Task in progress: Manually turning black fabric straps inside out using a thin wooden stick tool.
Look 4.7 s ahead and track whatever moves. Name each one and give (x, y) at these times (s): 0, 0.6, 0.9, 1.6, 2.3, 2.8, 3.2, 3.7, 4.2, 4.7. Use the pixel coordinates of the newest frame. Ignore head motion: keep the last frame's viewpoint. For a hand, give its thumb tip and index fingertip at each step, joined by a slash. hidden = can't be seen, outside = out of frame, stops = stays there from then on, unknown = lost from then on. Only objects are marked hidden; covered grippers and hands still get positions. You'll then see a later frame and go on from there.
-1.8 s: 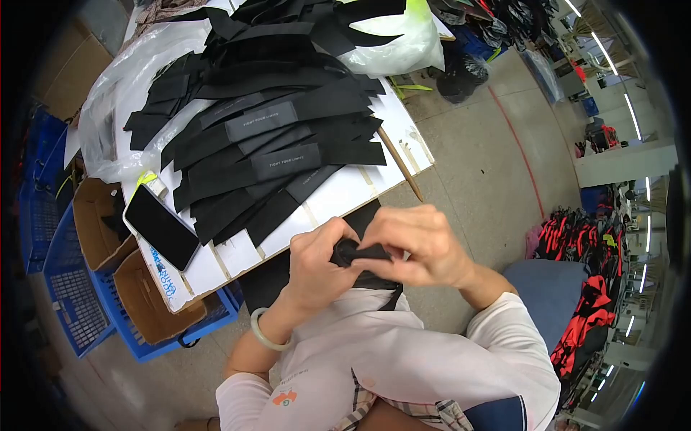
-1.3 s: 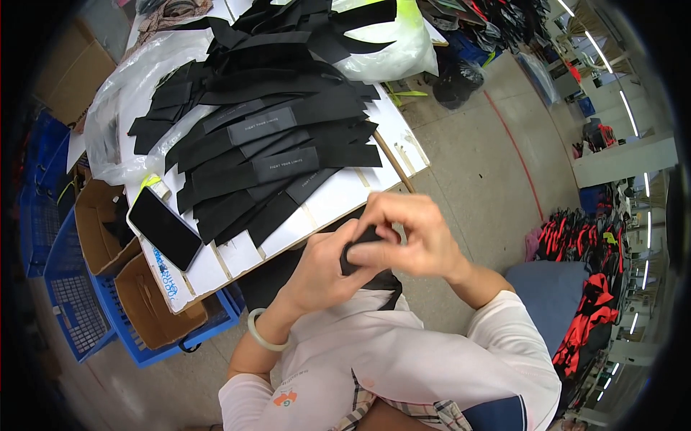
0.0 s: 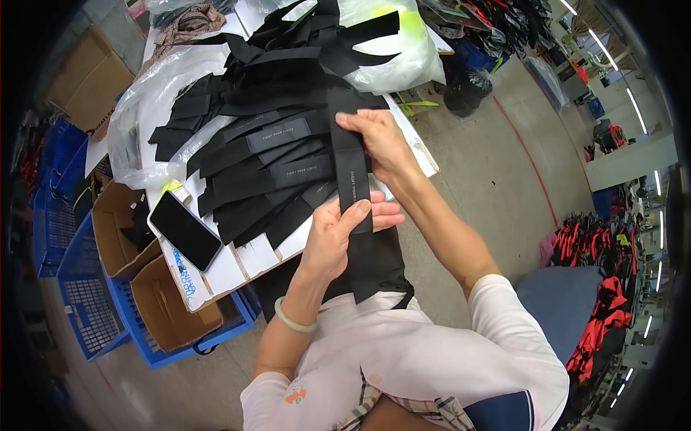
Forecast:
black strap with printed label: (352, 181) (350, 180) (299, 175) (285, 141) stops
short black printed fabric sleeve: hidden hidden hidden hidden (201, 112) (234, 164) (314, 187) (363, 189) (419, 193) (395, 198)
left hand: (367, 201)/(382, 196) (369, 204)/(378, 211) (342, 182)/(344, 188) (313, 182)/(319, 184) (340, 198)/(335, 194) (234, 171)/(245, 170) (310, 181)/(298, 198) (340, 166)/(352, 169) (402, 190)/(403, 193) (388, 171)/(394, 168)
right hand: (337, 114)/(345, 131) (337, 151)/(346, 157) (294, 175)/(301, 171) (264, 84)/(262, 76) (201, 108)/(199, 105) (258, 177)/(260, 161) (347, 231)/(335, 208) (374, 220)/(369, 211) (435, 220)/(425, 206) (414, 196)/(414, 187)

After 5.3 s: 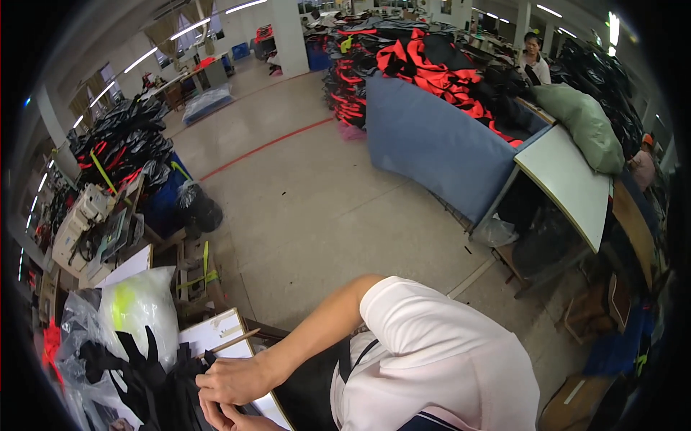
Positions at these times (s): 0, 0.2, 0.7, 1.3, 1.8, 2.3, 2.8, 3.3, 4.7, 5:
short black printed fabric sleeve: (235, 388) (236, 389) (239, 390) (203, 401) outside (225, 417) (223, 420) outside (219, 422) (224, 427)
left hand: (219, 399)/(206, 396) (225, 398)/(219, 392) (233, 401)/(233, 397) (208, 406)/(209, 402) outside (218, 420)/(228, 421) (217, 428)/(225, 429) outside outside outside
right hand: (223, 400)/(218, 392) (228, 392)/(225, 386) (227, 396)/(233, 396) (202, 395)/(189, 392) outside (222, 413)/(207, 412) (227, 415)/(209, 415) (217, 426)/(213, 427) (211, 412)/(205, 410) (216, 417)/(213, 416)

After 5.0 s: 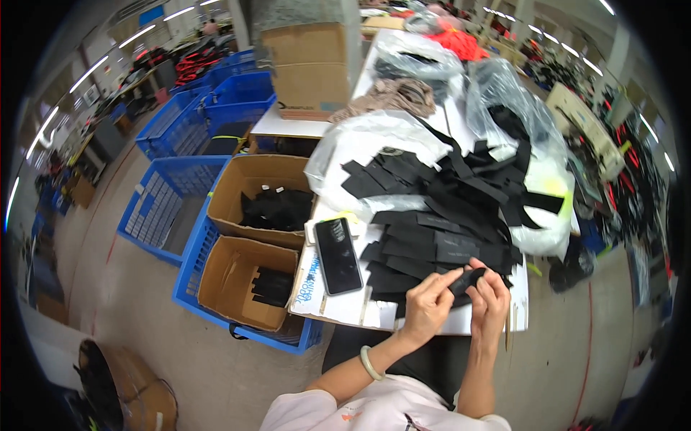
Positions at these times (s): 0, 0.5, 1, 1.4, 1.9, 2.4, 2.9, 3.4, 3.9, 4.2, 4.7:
short black printed fabric sleeve: (464, 282) (452, 294) (510, 313) (510, 308) (489, 298) (461, 288) (460, 284) (458, 289) (448, 291) (446, 285) (465, 295)
left hand: (444, 288)/(458, 269) (441, 278)/(455, 269) (505, 280)/(510, 283) (517, 295)/(524, 291) (498, 267)/(496, 294) (470, 272)/(479, 291) (464, 253)/(466, 278) (467, 263)/(466, 284) (467, 272)/(464, 288) (456, 258)/(460, 283) (459, 271)/(488, 288)
right hand: (478, 282)/(478, 276) (463, 299)/(450, 307) (488, 321)/(475, 331) (483, 302)/(480, 320) (477, 310)/(476, 321) (460, 298)/(460, 303) (458, 295)/(464, 288) (456, 307)/(450, 310) (442, 322)/(441, 308) (440, 313)/(443, 294) (466, 302)/(471, 303)

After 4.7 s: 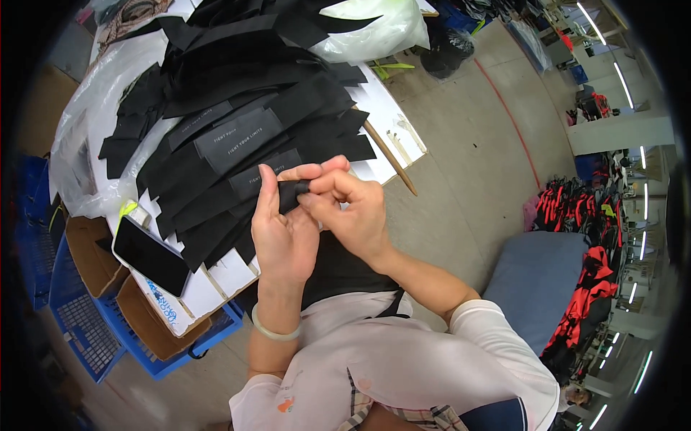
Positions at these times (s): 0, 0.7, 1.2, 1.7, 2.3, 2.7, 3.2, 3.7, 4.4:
short black printed fabric sleeve: (292, 195) (281, 202) (276, 199) (279, 203) (283, 199) (278, 193) (241, 159) (255, 138) (278, 146)
thin wooden stick: (389, 156) (389, 156) (389, 156) (389, 156) (389, 156) (389, 156) (389, 156) (401, 173) (313, 166)
left hand: (261, 170)/(317, 166) (237, 164)/(271, 192) (249, 161)/(265, 187) (258, 160)/(275, 188) (278, 156)/(281, 195) (271, 148)/(278, 183) (230, 117)/(246, 154) (234, 99)/(253, 127) (306, 129)/(318, 180)
right hand: (304, 200)/(313, 196) (299, 203)/(302, 193) (313, 219)/(294, 197) (339, 230)/(308, 202) (304, 228)/(292, 211) (320, 222)/(302, 202) (396, 160)/(402, 146) (461, 236)/(461, 235) (395, 227)/(401, 234)

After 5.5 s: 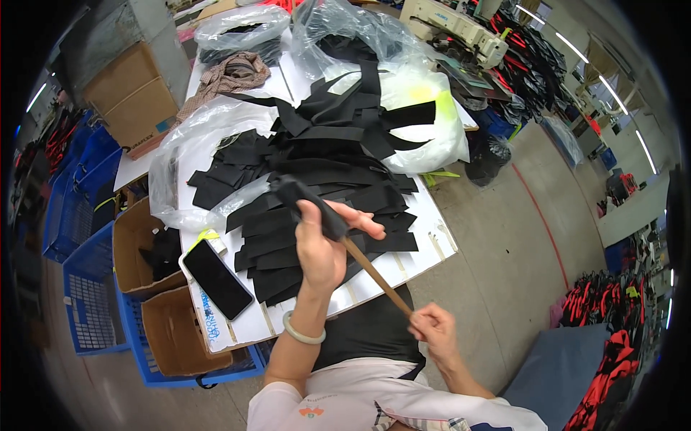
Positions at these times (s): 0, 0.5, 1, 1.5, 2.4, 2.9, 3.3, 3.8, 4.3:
short black printed fabric sleeve: (313, 210) (318, 207) (369, 240) (400, 261) (347, 262) (294, 274) (294, 243) (349, 301) (338, 293)
thin wooden stick: (362, 259) (368, 248) (427, 246) (425, 246) (418, 247) stops
long black fabric strap: (270, 106) (270, 106) (270, 106) (270, 106) (270, 106) (269, 101) (354, 248) (381, 304) (375, 293)
left hand: (295, 203)/(352, 214) (332, 217)/(366, 215) (370, 260)/(392, 245) (392, 296)/(405, 279) (337, 250)/(353, 240) (288, 257)/(309, 259) (288, 231)/(301, 215) (354, 294)/(362, 282) (335, 276)/(352, 274)
right hand: (414, 317)/(415, 320) (428, 301)/(431, 308) (445, 269)/(451, 275) (405, 253)/(403, 251) (368, 271)/(372, 271) (273, 104)/(277, 83) (389, 265)/(372, 252) (381, 297)/(385, 287) (367, 287)/(372, 278)

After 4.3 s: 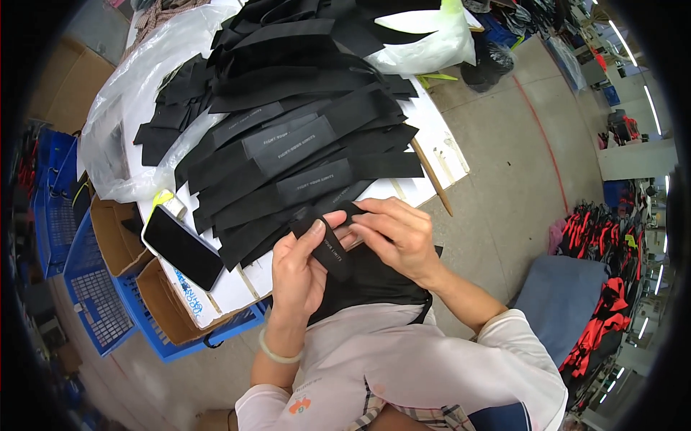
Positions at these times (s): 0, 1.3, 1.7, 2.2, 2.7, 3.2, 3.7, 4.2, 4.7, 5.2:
short black printed fabric sleeve: (324, 246) (314, 236) (313, 229) (255, 191) (237, 185) (358, 216) (387, 232) (380, 188) (387, 165) (390, 161)
long black fabric strap: (373, 237) (369, 246) (385, 253) (326, 241) (326, 221) (365, 178) (382, 187) (378, 180) (387, 170) (390, 166)
left hand: (317, 224)/(339, 216) (284, 196)/(312, 193) (284, 193)/(318, 185) (266, 165)/(272, 176) (267, 159)/(280, 163) (392, 215)/(397, 211) (413, 235)/(426, 235) (392, 211)/(404, 218) (402, 205)/(408, 209) (402, 202)/(409, 203)
right hand: (361, 230)/(367, 218) (382, 252)/(391, 255) (360, 252)/(371, 247) (338, 249)/(309, 221) (330, 247)/(313, 224) (387, 193)/(377, 155) (365, 104)/(373, 118) (361, 141)/(383, 150) (375, 90)/(397, 122) (384, 79)/(397, 112)

